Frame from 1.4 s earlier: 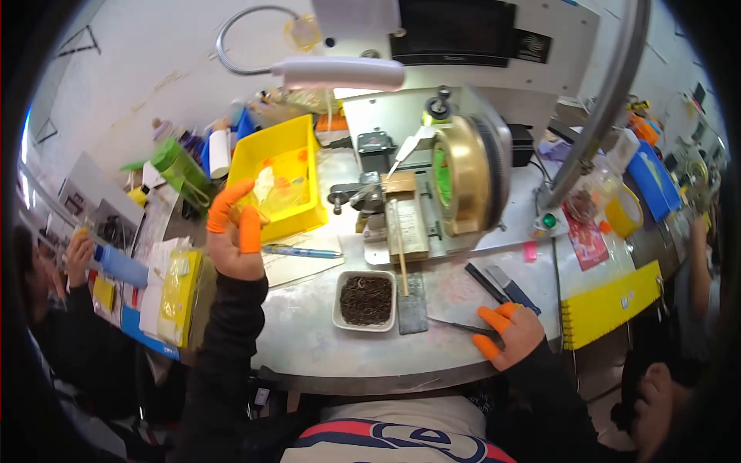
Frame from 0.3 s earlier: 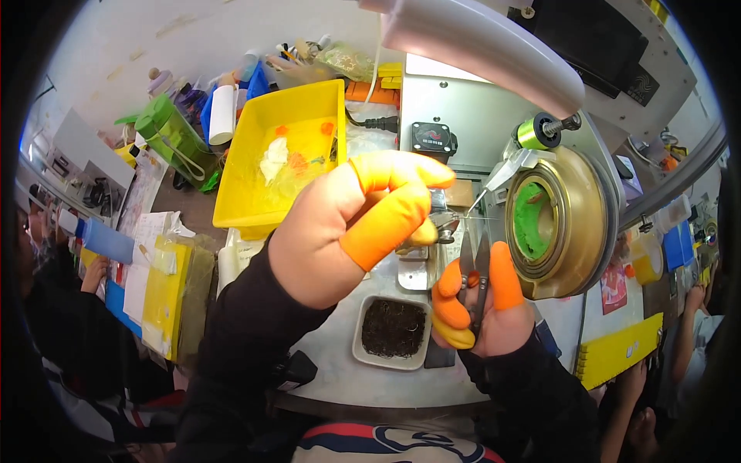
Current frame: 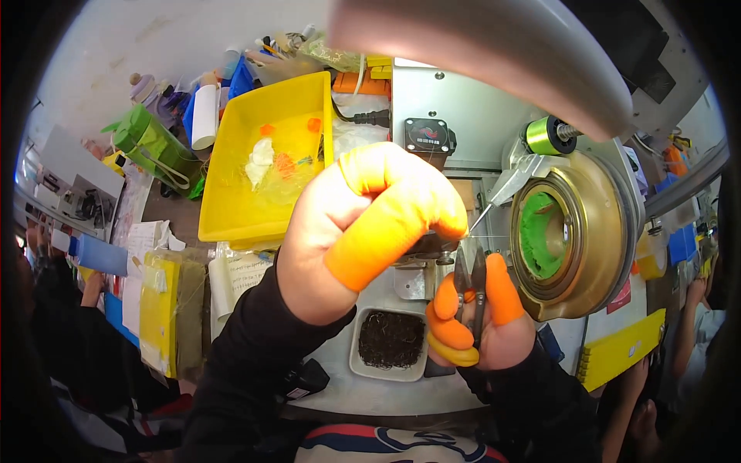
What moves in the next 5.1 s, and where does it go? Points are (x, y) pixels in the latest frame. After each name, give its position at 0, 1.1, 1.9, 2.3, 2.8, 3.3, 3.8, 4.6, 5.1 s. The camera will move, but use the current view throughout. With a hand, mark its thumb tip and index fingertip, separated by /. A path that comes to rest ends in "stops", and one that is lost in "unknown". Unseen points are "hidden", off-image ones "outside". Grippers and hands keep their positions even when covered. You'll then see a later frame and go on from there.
black thread snips: (470, 289) (466, 353) (468, 341) (463, 341) (468, 341) (473, 355) hidden hidden hidden
thin fishing line with hook: (477, 236) hidden hidden hidden hidden (395, 281) (254, 326) hidden hidden
left hand: (426, 195)/(425, 215) (215, 124)/(219, 110) (213, 125)/(217, 100) (197, 123)/(197, 98) (191, 146)/(194, 113) (142, 165)/(234, 126) (74, 287)/(73, 263) (373, 231)/(369, 210) (404, 235)/(391, 199)
right hand: (504, 253)/(443, 307) (462, 366)/(477, 350) (467, 350)/(473, 343) (467, 348)/(472, 345) (473, 352)/(476, 345) (476, 379)/(480, 370) (470, 366)/(466, 357) (447, 364)/(456, 300) (481, 224)/(470, 230)

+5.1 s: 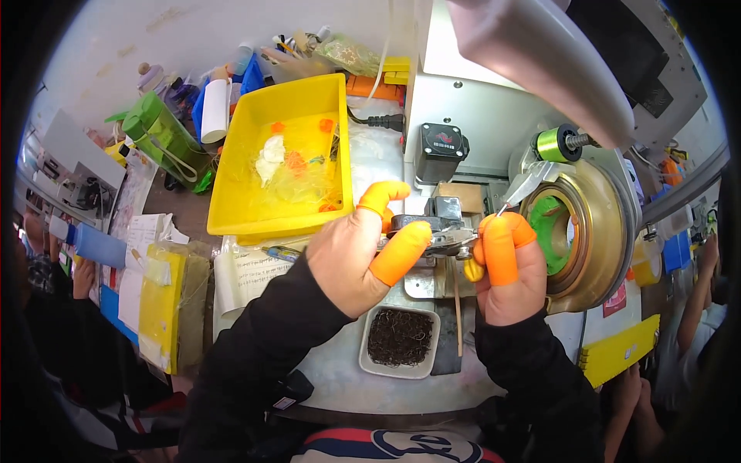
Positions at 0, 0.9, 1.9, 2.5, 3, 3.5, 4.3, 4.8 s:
white glue bottle with blue nozzle: hidden hidden hidden hidden hidden (674, 356) (591, 409) (632, 414)
left hand: (421, 233)/(405, 200) (484, 350)/(494, 333) (469, 342)/(485, 326) (451, 331)/(462, 340) (472, 333)/(490, 338) (461, 346)/(477, 347) (459, 348)/(493, 343) (469, 349)/(496, 350)
right hand: (492, 224)/(482, 230) (508, 333)/(499, 330) (510, 327)/(489, 310) (531, 360)/(543, 316) (667, 205)/(674, 197) (658, 404)/(699, 352) (611, 446)/(627, 386) (627, 458)/(668, 394)

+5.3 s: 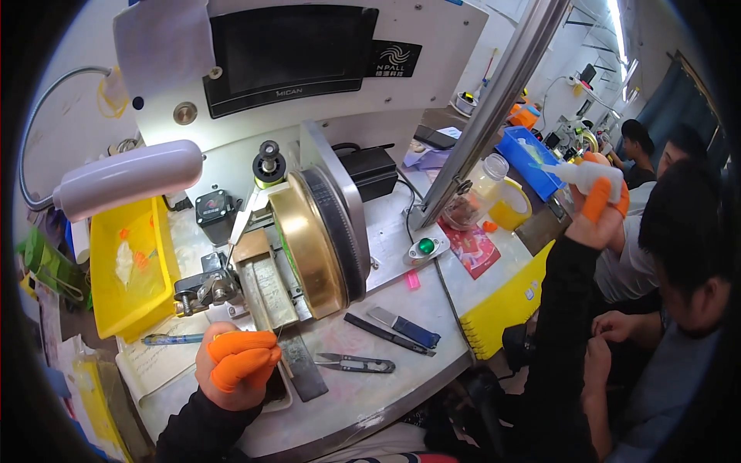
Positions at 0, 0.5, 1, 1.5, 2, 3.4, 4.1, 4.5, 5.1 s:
black utility knife: (388, 335) (388, 335) (380, 330) (394, 336) (396, 354) (456, 365) (377, 338) stops
white glue bottle with blue nozzle: (591, 178) (524, 134) hidden hidden hidden hidden hidden hidden hidden
left hand: (274, 356)/(264, 359) (278, 352)/(260, 352) (282, 353)/(271, 354) (285, 344)/(272, 347) (290, 352)/(269, 349) (283, 363)/(282, 351) (233, 265)/(242, 241) (234, 262)/(235, 231) (224, 285)/(222, 256)
right hand: (597, 175)/(605, 161) (508, 137)/(518, 125) (391, 342)/(386, 321) (382, 344)/(377, 331) (366, 390)/(389, 295) (359, 384)/(377, 341) (290, 241)/(272, 224) (275, 244)/(259, 226) (356, 218)/(355, 211)

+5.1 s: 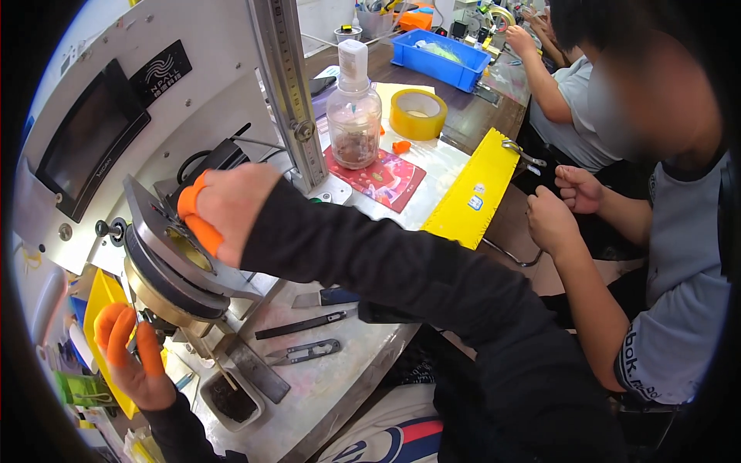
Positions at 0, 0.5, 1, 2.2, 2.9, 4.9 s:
left hand: (148, 334)/(133, 314) (219, 408)/(204, 392) (225, 389)/(210, 382) (144, 359)/(131, 359) (139, 352)/(127, 347) (213, 410)/(201, 405)
right hand: (206, 227)/(203, 221) (234, 387)/(228, 386) (251, 375)/(218, 379) unknown

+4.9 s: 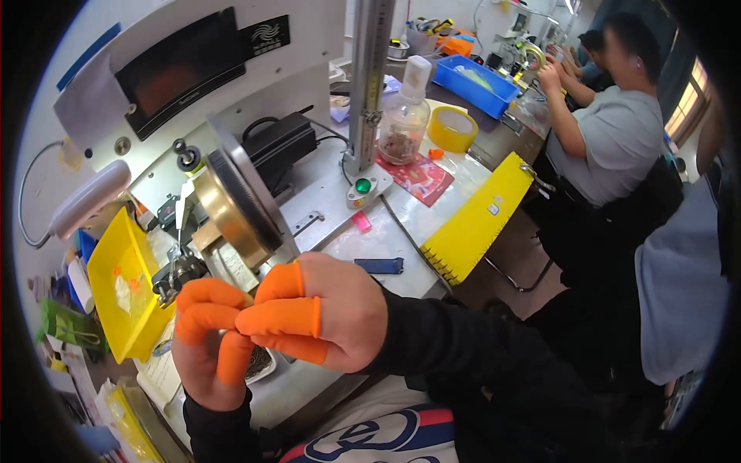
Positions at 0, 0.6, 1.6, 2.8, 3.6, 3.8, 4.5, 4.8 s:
left hand: (253, 334)/(243, 327) (288, 347)/(283, 335) (486, 317)/(515, 298) (498, 337)/(509, 303) (475, 279)/(482, 245) (515, 216)/(524, 195) (523, 207)/(522, 187) (519, 206)/(521, 192)
right hand: (268, 333)/(247, 319) (314, 354)/(307, 336) (506, 320)/(508, 303) (668, 268)/(676, 247) (646, 276)/(653, 261) (567, 206)/(566, 202) (529, 198)/(526, 199) (526, 200)/(525, 197)

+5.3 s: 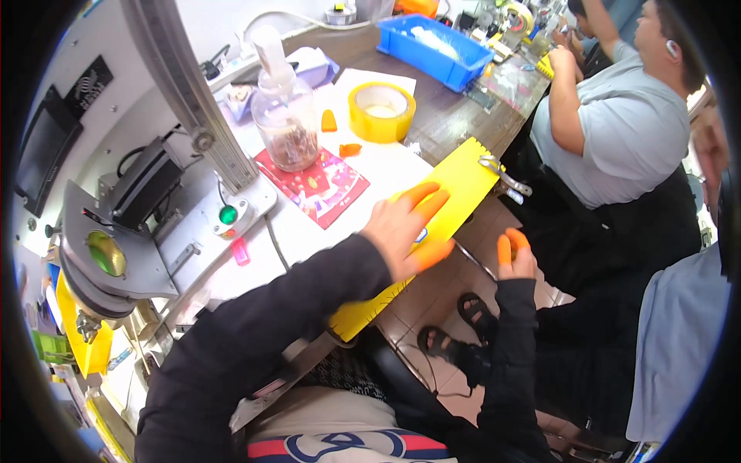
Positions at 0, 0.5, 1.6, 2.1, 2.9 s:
left hand: (443, 249)/(444, 195) (198, 395)/(173, 371) (152, 388)/(135, 369) (158, 384)/(148, 367) (158, 399)/(147, 382)
right hand: (504, 241)/(510, 233) (486, 274)/(497, 259) (230, 425)/(207, 422) (341, 427)/(314, 427) (641, 110)/(627, 90)

